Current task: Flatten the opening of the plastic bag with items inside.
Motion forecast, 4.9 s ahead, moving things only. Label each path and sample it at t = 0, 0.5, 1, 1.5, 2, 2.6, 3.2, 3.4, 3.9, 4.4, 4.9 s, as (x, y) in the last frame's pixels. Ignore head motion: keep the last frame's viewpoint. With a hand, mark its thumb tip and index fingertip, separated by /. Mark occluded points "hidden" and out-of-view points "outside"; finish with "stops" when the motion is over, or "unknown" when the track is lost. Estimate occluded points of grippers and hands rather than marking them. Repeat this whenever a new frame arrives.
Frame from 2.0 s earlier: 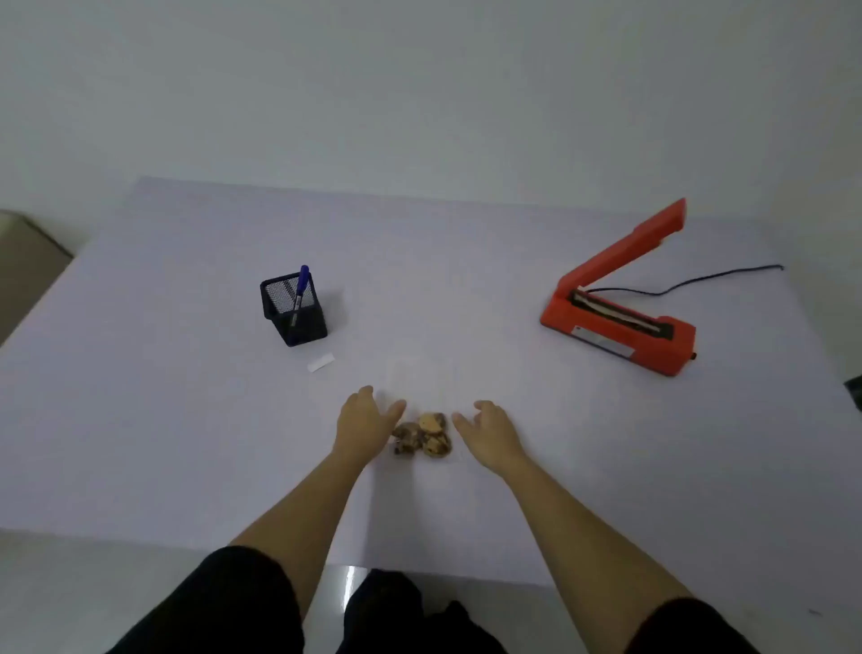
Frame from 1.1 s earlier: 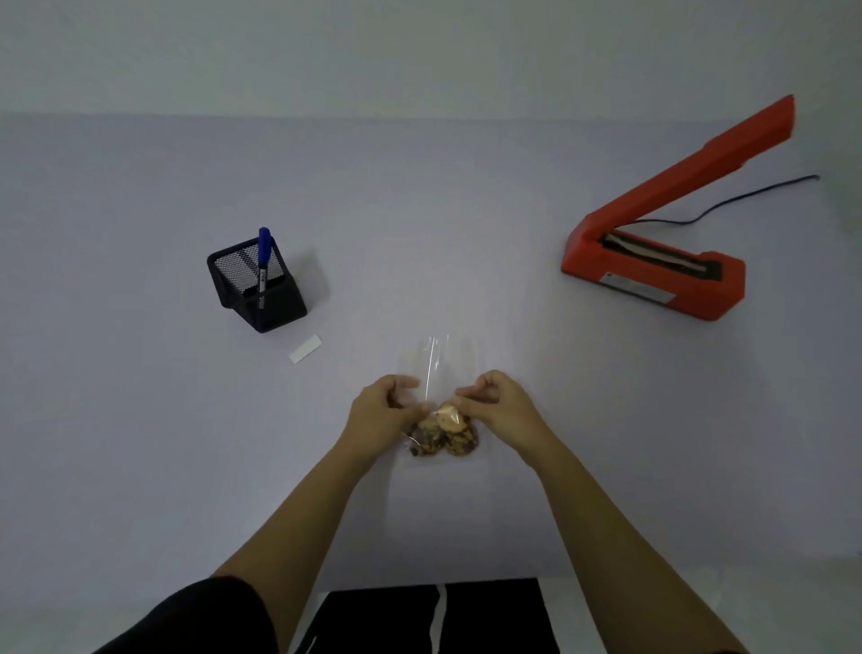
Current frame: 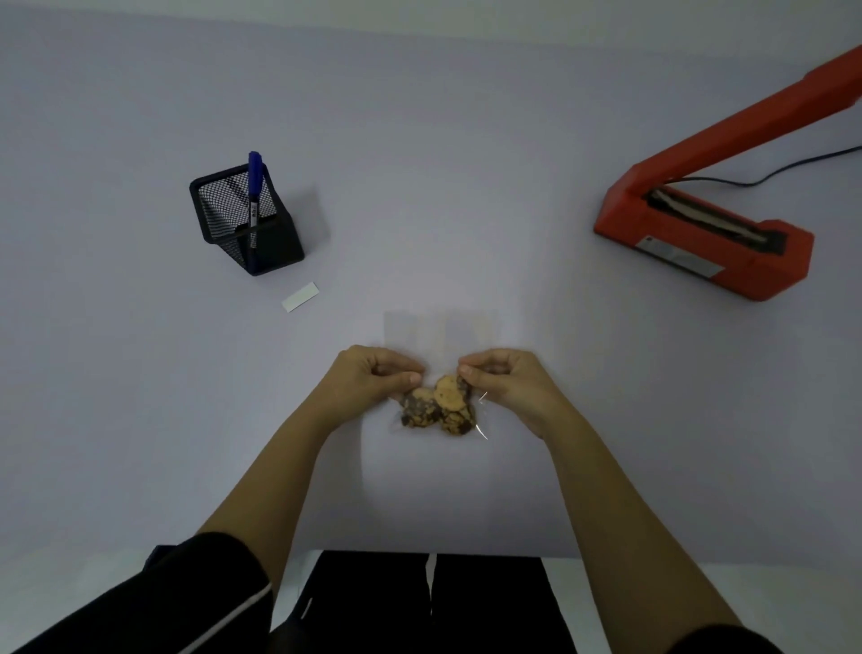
clear plastic bag of brown slices: (439, 384) (433, 380) (439, 381) (444, 380) (445, 367) stops
left hand: (418, 379)/(423, 369) (414, 374)/(417, 360) (426, 381)/(427, 372) (427, 374)/(428, 362) (418, 348)/(425, 346) (416, 355)/(395, 323) (424, 358)/(425, 358) (432, 361)/(425, 361) (406, 367)/(409, 358) (415, 362)/(414, 301) (415, 362)/(444, 323)
right hand: (459, 373)/(459, 363) (451, 365)/(454, 361) (448, 370)/(454, 359) (452, 370)/(453, 359) (463, 350)/(464, 340) (463, 355)/(494, 316) (460, 350)/(456, 348) (458, 355)/(456, 349) (453, 357)/(454, 350) (451, 356)/(472, 305) (457, 355)/(472, 311)

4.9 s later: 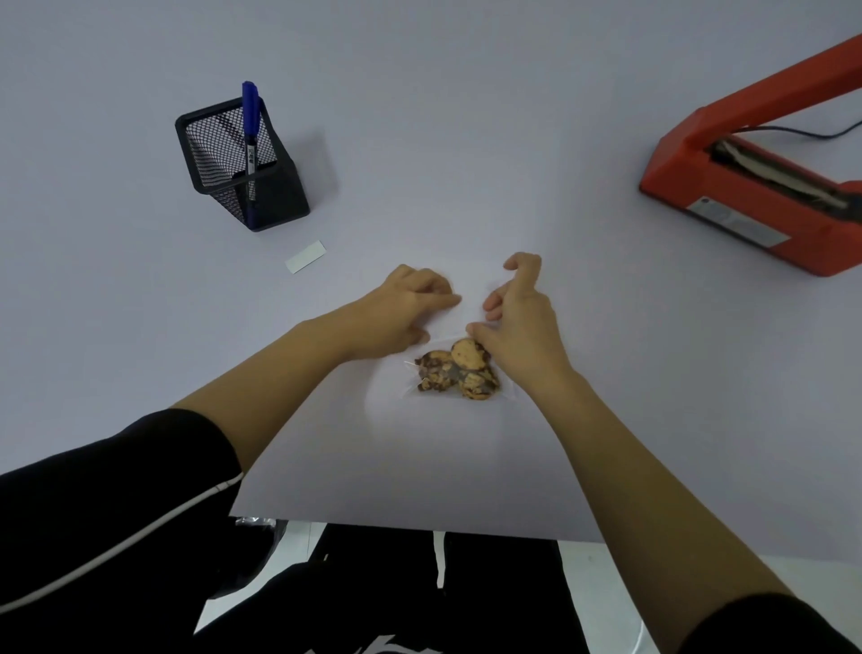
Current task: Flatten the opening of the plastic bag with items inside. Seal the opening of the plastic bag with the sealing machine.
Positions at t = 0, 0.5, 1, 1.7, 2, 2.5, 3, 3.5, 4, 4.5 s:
clear plastic bag of brown slices: (455, 344) (454, 343) (454, 341) (459, 347) (457, 343) (458, 344) (490, 346) (658, 308) (766, 279) (780, 249)
left hand: (425, 332)/(458, 290) (425, 331)/(444, 256) (428, 329)/(444, 272) (427, 328)/(445, 304) (425, 327)/(432, 261) (422, 334)/(406, 271) (468, 328)/(473, 323) (624, 295)/(630, 284) (732, 254)/(729, 272) (756, 211)/(754, 238)
right hand: (471, 326)/(490, 278) (475, 323)/(504, 256) (472, 321)/(468, 272) (478, 324)/(464, 311) (476, 315)/(479, 275) (474, 327)/(483, 283) (508, 329)/(517, 281) (710, 310)/(728, 272) (847, 271)/outside (857, 229)/outside

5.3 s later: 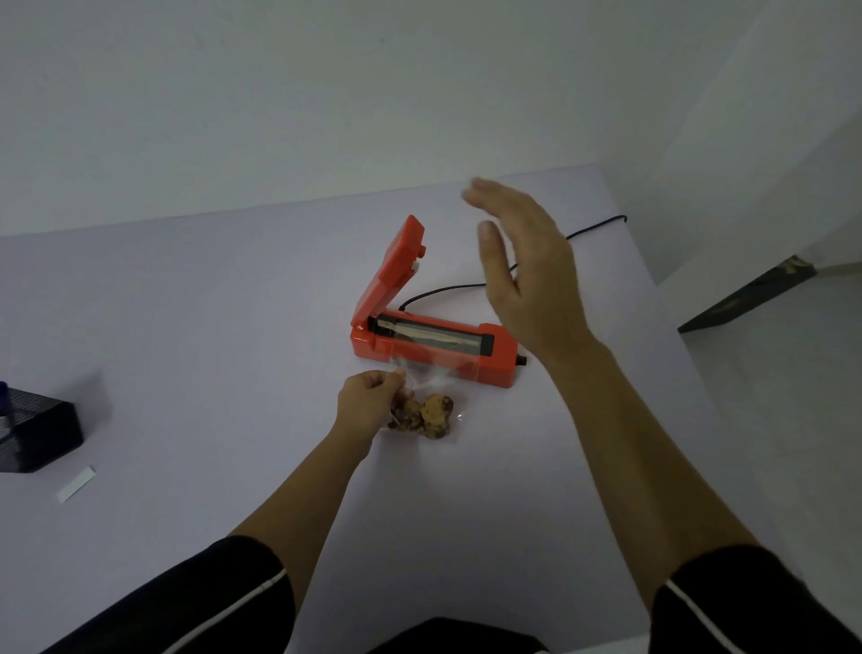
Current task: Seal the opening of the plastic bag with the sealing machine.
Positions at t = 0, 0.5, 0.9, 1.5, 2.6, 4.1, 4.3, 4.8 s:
red heat sealer: (432, 342) (430, 339) (429, 338) (426, 337) (419, 339) stops
right hand: (487, 221)/(469, 188) (459, 292)/(461, 283) (494, 339)/(486, 303) (483, 345)/(484, 305) (473, 351)/(482, 303) stops

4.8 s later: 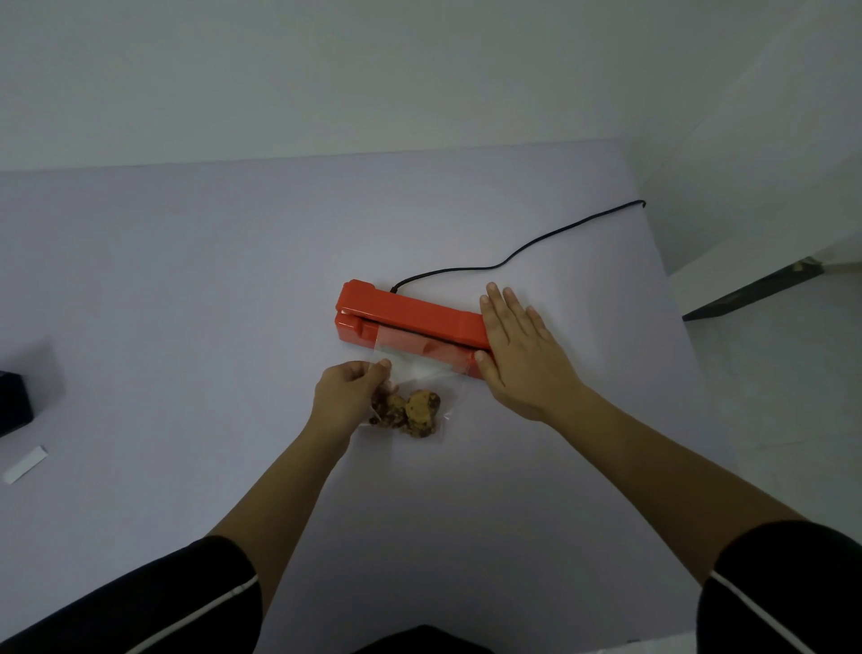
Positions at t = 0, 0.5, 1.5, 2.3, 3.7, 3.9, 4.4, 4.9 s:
clear plastic bag of brown slices: (415, 387) (414, 388) (412, 381) (430, 373) (420, 376) stops
left hand: (385, 360)/(391, 383) (384, 358)/(391, 383) (387, 327)/(386, 345) (385, 326)/(387, 344) (385, 313)/(388, 341) (386, 312)/(388, 343) (385, 312)/(380, 338) (384, 311)/(382, 337)
right hand: (480, 349)/(489, 295) (477, 319)/(495, 253) (498, 383)/(498, 307) (476, 372)/(508, 300) (462, 343)/(452, 366) (459, 342)/(457, 352) (459, 342)/(457, 351) (458, 335)/(453, 343)

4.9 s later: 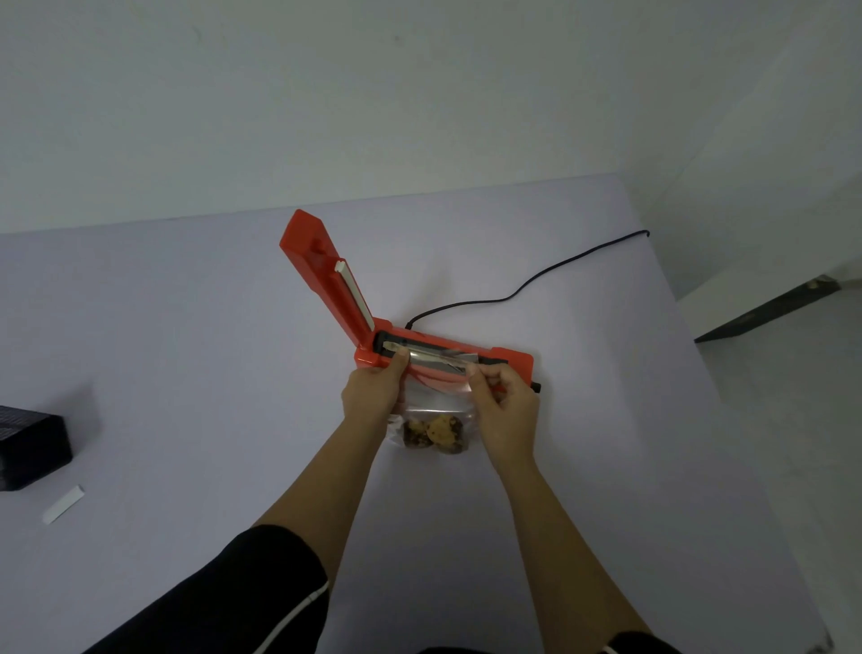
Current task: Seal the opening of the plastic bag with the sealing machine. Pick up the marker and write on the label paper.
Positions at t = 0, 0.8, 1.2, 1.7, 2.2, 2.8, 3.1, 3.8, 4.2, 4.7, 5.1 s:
clear plastic bag of brown slices: (436, 405) (434, 408) (433, 405) (429, 403) (427, 404) (432, 414) (404, 434) (247, 559) (250, 556) (247, 567) (247, 567)
left hand: (401, 347)/(400, 372) (398, 354)/(409, 374) (398, 357)/(408, 378) (397, 358)/(406, 378) (396, 358)/(407, 377) (390, 368)/(405, 386) (356, 386)/(370, 411) (186, 505)/(195, 538) (196, 495)/(192, 521) outside outside
right hand: (473, 368)/(469, 377) (476, 372)/(467, 381) (465, 371)/(455, 386) (449, 376)/(442, 378) (444, 381)/(439, 375) (464, 394)/(453, 392) (447, 405)/(437, 423) (278, 499)/(274, 515) (276, 491)/(299, 493) (188, 450)/(202, 457) outside

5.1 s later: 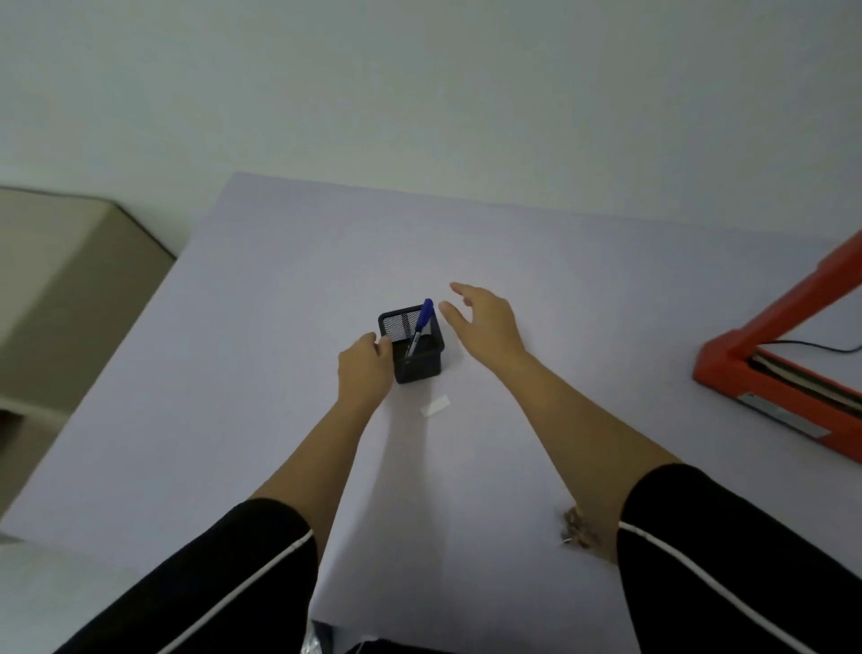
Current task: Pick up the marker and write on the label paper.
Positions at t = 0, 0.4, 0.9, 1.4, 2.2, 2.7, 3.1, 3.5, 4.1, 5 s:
blue marker: (419, 326) (413, 312) (499, 254) (592, 276) (537, 383) (494, 398) (469, 401) (472, 402) stops
small blue marker cap: hidden hidden (463, 301) (543, 325) (353, 413) (345, 415) (336, 422) (338, 421) (322, 403) (324, 404)
left hand: (378, 337)/(381, 361) (380, 334)/(389, 359) (458, 309)/(460, 312) (537, 328)/(527, 350) (351, 415)/(351, 414) (345, 422)/(338, 397) (381, 421)/(378, 422) (344, 421)/(335, 410) (327, 407)/(313, 381) (423, 415)/(419, 405)
right hand: (443, 302)/(452, 286) (420, 295)/(417, 285) (537, 198)/(543, 176) (600, 235)/(568, 277) (494, 362)/(507, 379) (454, 375)/(461, 393) (437, 375)/(439, 394) (435, 379)/(438, 398) stops

